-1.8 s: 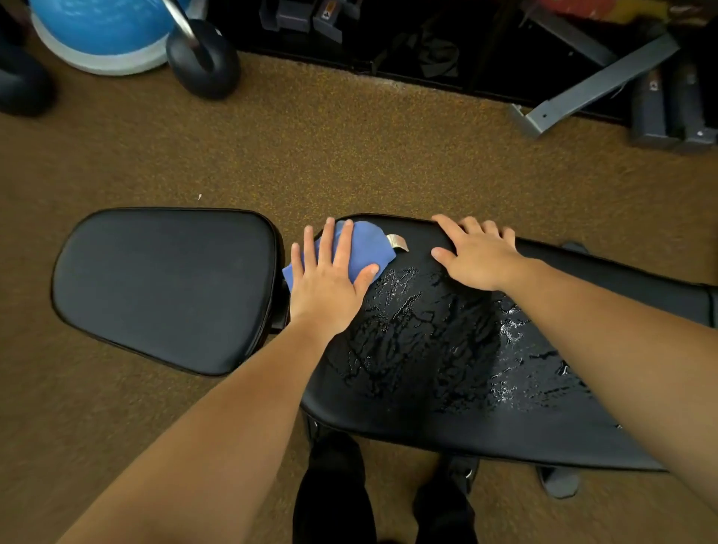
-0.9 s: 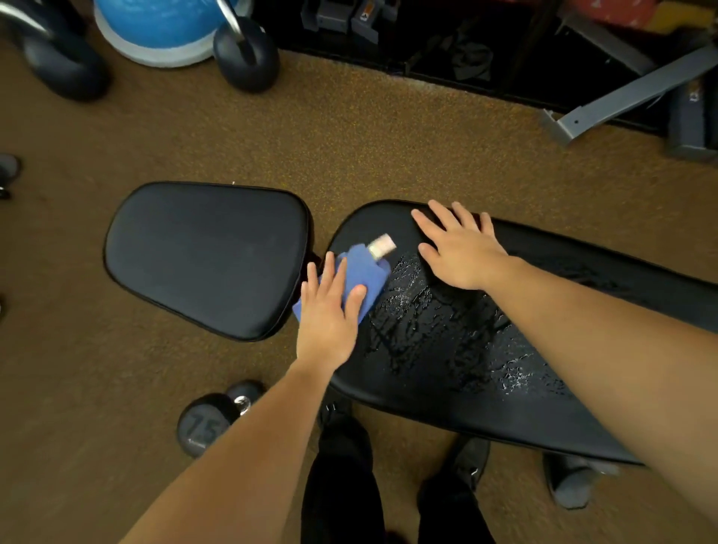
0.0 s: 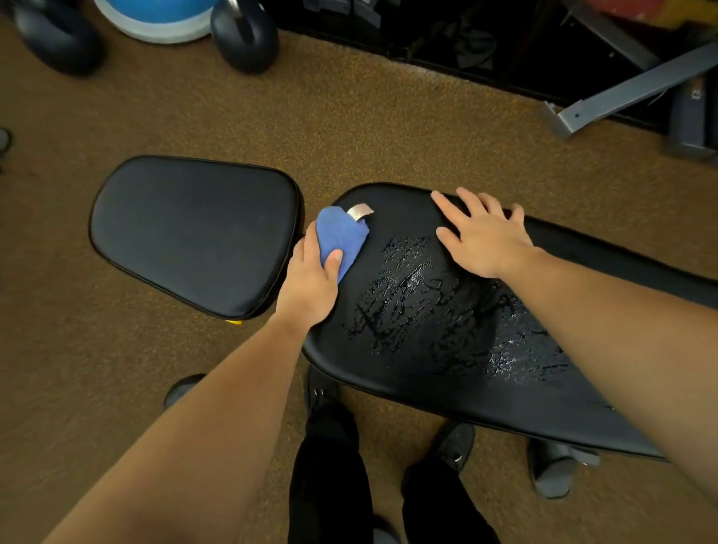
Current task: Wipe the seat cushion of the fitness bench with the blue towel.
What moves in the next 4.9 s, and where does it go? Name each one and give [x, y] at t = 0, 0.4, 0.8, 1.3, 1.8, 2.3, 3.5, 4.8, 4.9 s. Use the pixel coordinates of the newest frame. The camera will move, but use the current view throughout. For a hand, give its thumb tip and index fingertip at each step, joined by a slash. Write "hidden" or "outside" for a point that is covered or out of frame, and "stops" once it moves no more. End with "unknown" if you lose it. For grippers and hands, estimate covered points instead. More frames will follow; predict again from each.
blue towel: [339, 241] [332, 290] [343, 331] [339, 328] [384, 369] [477, 397] [693, 431] [692, 306] [691, 303]
left hand: [335, 250]/[315, 225] [332, 305]/[298, 280] [334, 327]/[305, 322] [295, 272]/[302, 254] [337, 307]/[350, 266] [360, 306]/[353, 258] [550, 411]/[580, 337] [618, 290]/[624, 241] [615, 288]/[624, 240]
right hand: [440, 227]/[438, 193] [460, 218]/[461, 198] [389, 328]/[366, 307] [315, 352]/[328, 309] [370, 397]/[371, 367] [465, 417]/[466, 377] [683, 453]/[692, 412] [663, 284]/[666, 249] [662, 287]/[659, 251]

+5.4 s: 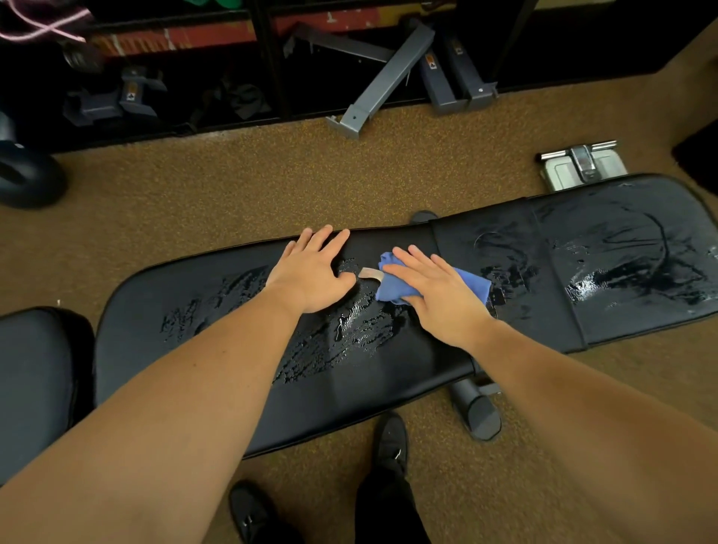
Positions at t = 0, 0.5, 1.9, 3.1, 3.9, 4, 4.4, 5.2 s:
blue towel: [429, 286] [437, 351] [399, 335] [391, 326] [384, 244] [391, 243] [333, 245] [306, 260]
left hand: [347, 270]/[345, 228] [345, 271]/[345, 228] [333, 267]/[341, 228] [281, 266]/[280, 234] [276, 267]/[279, 234] [275, 267]/[279, 233] [272, 266]/[277, 232] [217, 278]/[218, 245]
right hand: [412, 291]/[386, 260] [420, 358]/[391, 326] [391, 337]/[383, 308] [390, 347]/[375, 326] [386, 257]/[382, 232] [387, 263]/[381, 245] [328, 255]/[314, 240] [297, 273]/[278, 257]

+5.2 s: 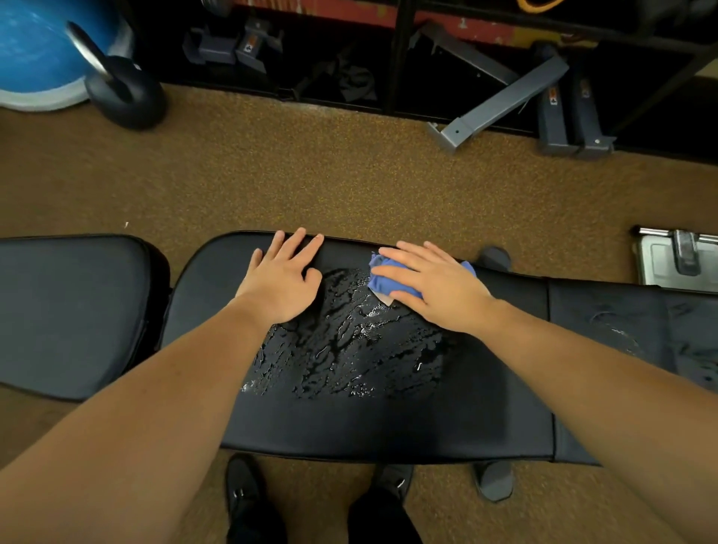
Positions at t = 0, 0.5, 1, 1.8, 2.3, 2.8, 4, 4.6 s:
blue towel: [406, 278] [389, 219] [365, 272] [334, 253] [266, 250] [339, 205] [471, 261] [319, 254]
left hand: [311, 267]/[319, 233] [304, 264]/[315, 230] [256, 270]/[265, 234] [221, 272]/[234, 234] [213, 277]/[209, 225] [212, 278]/[211, 227] [238, 268]/[237, 237] [185, 332]/[174, 291]
right hand: [394, 289]/[376, 265] [395, 218]/[393, 211] [356, 282]/[339, 261] [330, 263]/[318, 241] [255, 255]/[244, 233] [332, 204]/[342, 190] [471, 264]/[468, 245] [304, 260]/[287, 232]

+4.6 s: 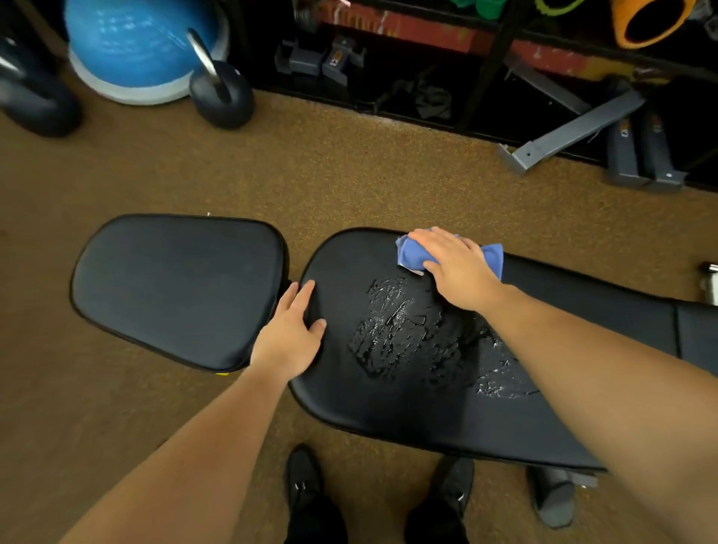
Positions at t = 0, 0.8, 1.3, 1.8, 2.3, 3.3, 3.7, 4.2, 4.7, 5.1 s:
blue towel: [447, 256] [337, 323] [344, 408] [354, 382] [427, 419] [459, 412] [533, 421] [652, 388] [640, 329] [607, 382]
left hand: [322, 315]/[310, 277] [281, 284]/[282, 263] [302, 310]/[306, 276] [294, 348]/[324, 298] [351, 377]/[350, 301] [360, 396]/[354, 303] [361, 396]/[353, 304] [464, 399]/[471, 303] [527, 401]/[544, 291] [528, 402]/[545, 293]
right hand: [430, 260]/[415, 232] [331, 338]/[305, 325] [338, 425]/[309, 409] [344, 393]/[341, 359] [417, 432]/[413, 391] [443, 427]/[440, 393] [529, 438]/[523, 402] [649, 405]/[661, 372] [610, 329]/[616, 299] [582, 385]/[574, 350]

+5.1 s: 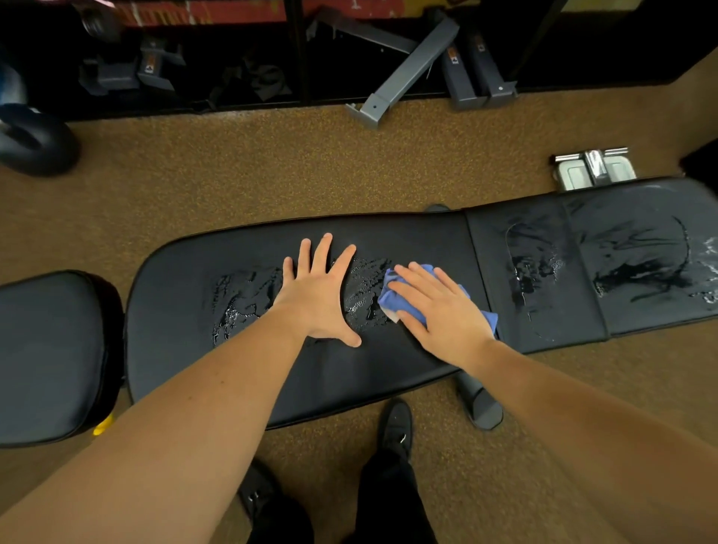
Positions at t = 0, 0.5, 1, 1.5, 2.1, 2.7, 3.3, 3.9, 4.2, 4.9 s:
blue towel: [424, 301] [402, 342] [412, 284] [399, 273] [412, 263] [399, 345] [279, 384] [275, 384] [218, 387] [167, 317]
left hand: [359, 345]/[350, 243] [346, 357]/[338, 255] [359, 320]/[327, 232] [351, 304]/[324, 230] [331, 344]/[327, 243] [303, 333]/[279, 275] [181, 379]/[176, 341] [317, 407]/[318, 362] [256, 398]/[256, 355] [197, 310]/[195, 275]
right hand: [404, 312]/[395, 283] [395, 334]/[389, 320] [444, 316]/[434, 309] [393, 268]/[379, 237] [379, 278]/[369, 248] [370, 364]/[348, 328] [256, 405]/[230, 378] [351, 337]/[338, 323] [346, 342]/[343, 325] [293, 243]/[290, 226]

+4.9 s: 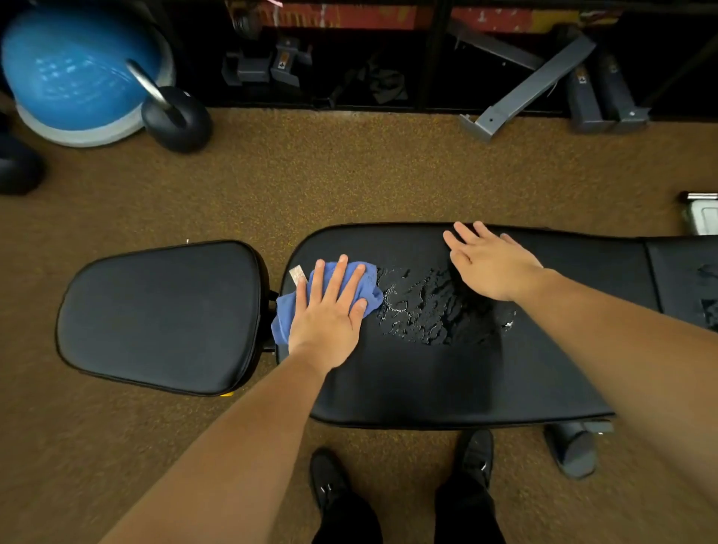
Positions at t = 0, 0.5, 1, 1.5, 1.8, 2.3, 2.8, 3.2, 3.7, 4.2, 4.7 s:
blue towel: [326, 301] [345, 252] [371, 247] [461, 242] [517, 241] [540, 292] [539, 363] [561, 259] [489, 343] [544, 289] [474, 334]
left hand: [357, 299]/[354, 264] [374, 252]/[372, 219] [333, 252]/[325, 222] [364, 276]/[359, 239] [367, 274]/[361, 239] [451, 351]/[428, 256] [432, 375]/[402, 270] [394, 383]/[356, 289] stops
right hand: [459, 248]/[448, 231] [439, 225]/[434, 200] [348, 265]/[336, 236] [450, 248]/[441, 225] [509, 247]/[502, 220] [520, 307]/[506, 274] [529, 372]/[510, 350] [542, 272]/[545, 235] [478, 370]/[463, 332] [554, 299]/[554, 282] [450, 348]/[434, 319]

